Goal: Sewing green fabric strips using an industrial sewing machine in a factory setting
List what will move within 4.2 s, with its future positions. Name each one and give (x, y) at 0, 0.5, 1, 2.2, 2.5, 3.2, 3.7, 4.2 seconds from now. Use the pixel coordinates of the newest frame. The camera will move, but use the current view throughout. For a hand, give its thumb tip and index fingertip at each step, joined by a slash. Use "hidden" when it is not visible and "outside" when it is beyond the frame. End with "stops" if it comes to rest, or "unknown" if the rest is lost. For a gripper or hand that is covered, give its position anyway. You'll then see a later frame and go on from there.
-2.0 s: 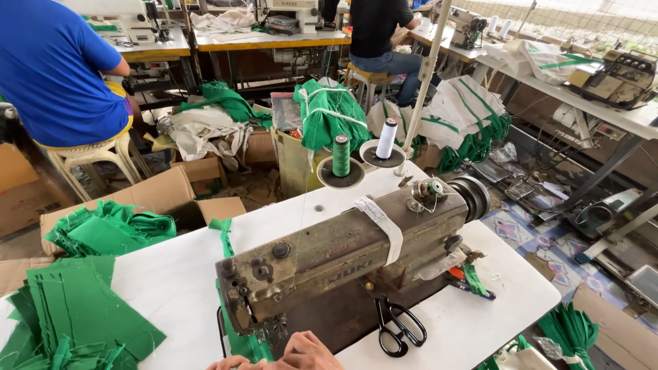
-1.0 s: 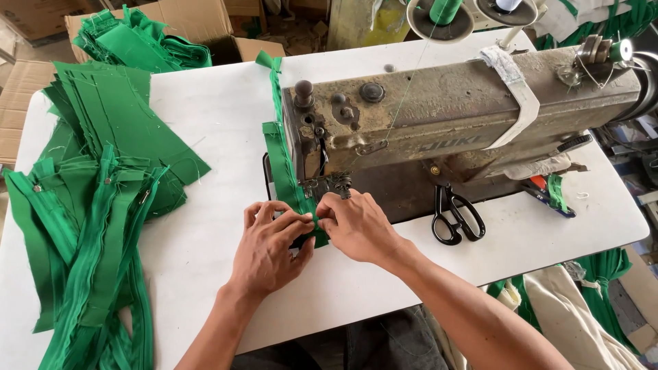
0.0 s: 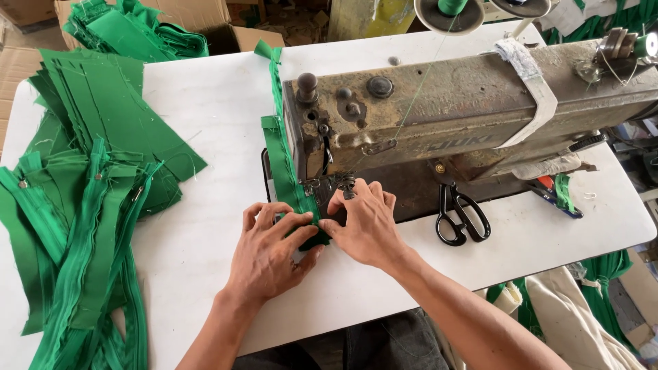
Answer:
left hand: (314, 247)/(316, 232) (318, 243)/(317, 228) (318, 245)/(317, 233) (316, 226)/(312, 230) (315, 225)/(310, 228) (311, 222)/(312, 217) (306, 217)/(307, 210) (301, 220)/(305, 216)
right hand: (326, 226)/(335, 217) (327, 223)/(335, 219) (327, 226)/(334, 217) (330, 244)/(329, 238) (330, 245)/(325, 235) (331, 248)/(325, 227) stops

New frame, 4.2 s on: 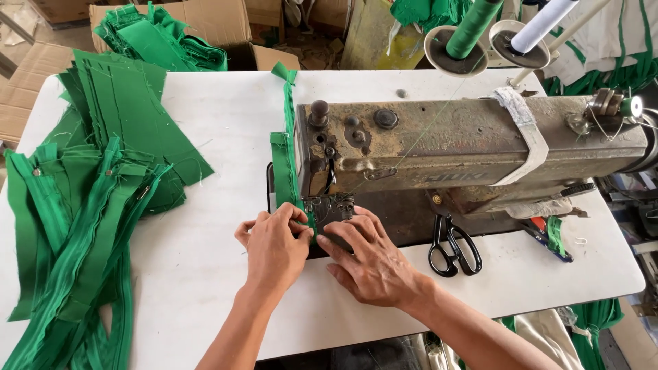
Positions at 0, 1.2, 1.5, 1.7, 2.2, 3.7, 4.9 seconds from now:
green zipper with fabric strips: (286, 164) (286, 157) (284, 154) (285, 150) (283, 144) (279, 140) (301, 101)
left hand: (300, 233)/(304, 230) (302, 261)/(311, 235) (303, 262)/(311, 234) (298, 259)/(309, 227) (294, 250)/(304, 212) (289, 235)/(301, 210) (292, 245)/(305, 216)
right hand: (328, 265)/(319, 239) (320, 280)/(318, 235) (321, 278)/(318, 235) (321, 273)/(319, 231) (321, 254)/(314, 214) (488, 236)/(528, 204) (475, 242)/(506, 221)

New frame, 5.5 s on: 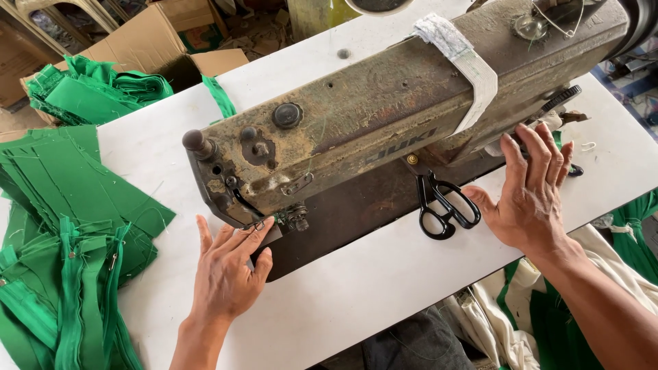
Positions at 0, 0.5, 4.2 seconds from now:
green zipper with fabric strips: (226, 109) (228, 108) (227, 164)
left hand: (265, 249)/(270, 218) (271, 261)/(275, 229) outside
right hand: (466, 188)/(502, 141) (463, 191)/(491, 156) (446, 239)/(451, 205)

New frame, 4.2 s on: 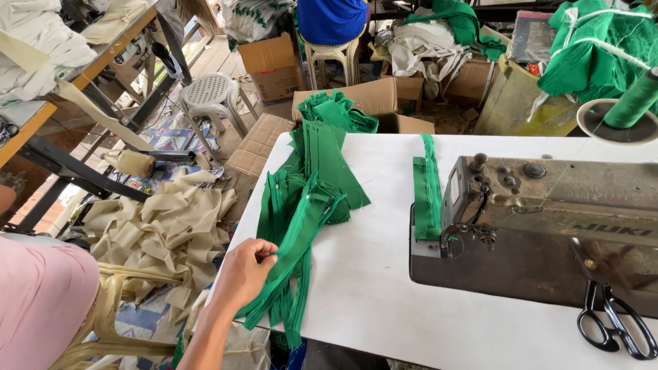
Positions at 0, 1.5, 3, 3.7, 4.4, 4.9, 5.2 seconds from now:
green zipper with fabric strip: (298, 234) (418, 285) (431, 294) stops
green fabric strip: hidden (333, 140) (426, 347) (424, 357) (426, 355) (420, 359) (419, 360)
left hand: (272, 257)/(276, 253) (335, 134)/(321, 122) (424, 363)/(424, 330) (422, 349)/(420, 343) (418, 340)/(419, 342) (412, 344)/(411, 348) (412, 347)/(407, 354)
right hand: (584, 369)/(606, 336) (425, 303)/(426, 288) (436, 362)/(434, 325) (432, 352)/(426, 336) (435, 341)/(431, 348) (422, 349)/(422, 346) (424, 347)/(424, 348)

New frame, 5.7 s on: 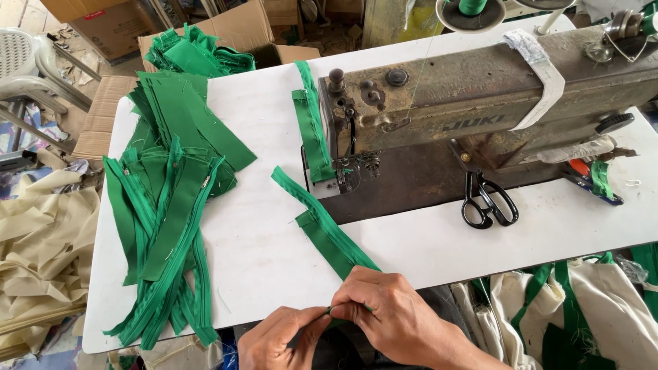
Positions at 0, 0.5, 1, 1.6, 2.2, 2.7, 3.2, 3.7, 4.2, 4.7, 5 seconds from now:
green zipper with fabric strip: (332, 243) (336, 252) (325, 248) (326, 260) (340, 272) (344, 275) (347, 254) (346, 246) stops
green fabric strip: (333, 320) (304, 303) (329, 289) (335, 297) (338, 290) (335, 298) (332, 282) (331, 274) stops
left hand: (330, 315)/(327, 315) (284, 288)/(280, 288) (311, 263)/(317, 257) (317, 268)/(319, 260) (297, 259)/(317, 290) (347, 270)/(345, 280) (350, 245)/(343, 252) (346, 237)/(342, 243) stops
right hand: (334, 306)/(337, 309) (321, 224)/(340, 231) (333, 264)/(340, 265) (337, 270)/(342, 252) (345, 270)/(350, 278) (364, 259)/(362, 243) (351, 224)/(346, 208) (345, 223)/(344, 198) (344, 226)/(340, 204) stops

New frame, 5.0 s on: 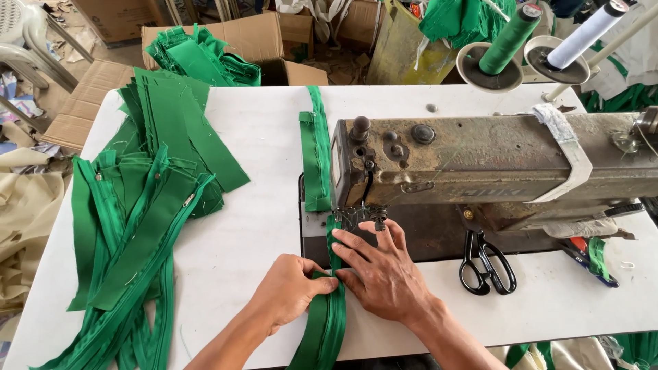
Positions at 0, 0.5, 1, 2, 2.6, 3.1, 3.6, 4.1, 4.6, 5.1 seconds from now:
green zipper with fabric strip: (335, 296) (334, 294) (339, 296) (337, 295) (338, 294) (338, 292) (339, 290) (340, 282) (339, 274) (345, 273)
green fabric strip: (316, 325) (314, 323) (317, 325) (318, 326) (317, 326) (319, 324) (319, 323) (319, 313) (322, 302) (332, 300)
left hand: (337, 282)/(329, 291) (337, 275)/(328, 284) (337, 273)/(333, 275) (332, 272)/(330, 275) (333, 272)/(330, 276) (333, 275)/(331, 277) (335, 269)/(333, 271) (332, 251)/(331, 255) (334, 239)/(330, 241) (330, 234)/(334, 238)
right hand: (338, 271)/(336, 247) (342, 268)/(339, 244) (348, 269)/(339, 253) (354, 263)/(332, 252) (350, 265)/(328, 251) (354, 276)/(332, 258) (348, 280)/(332, 255) (350, 261)/(337, 246) (357, 244)/(356, 234) (348, 260)/(357, 243)

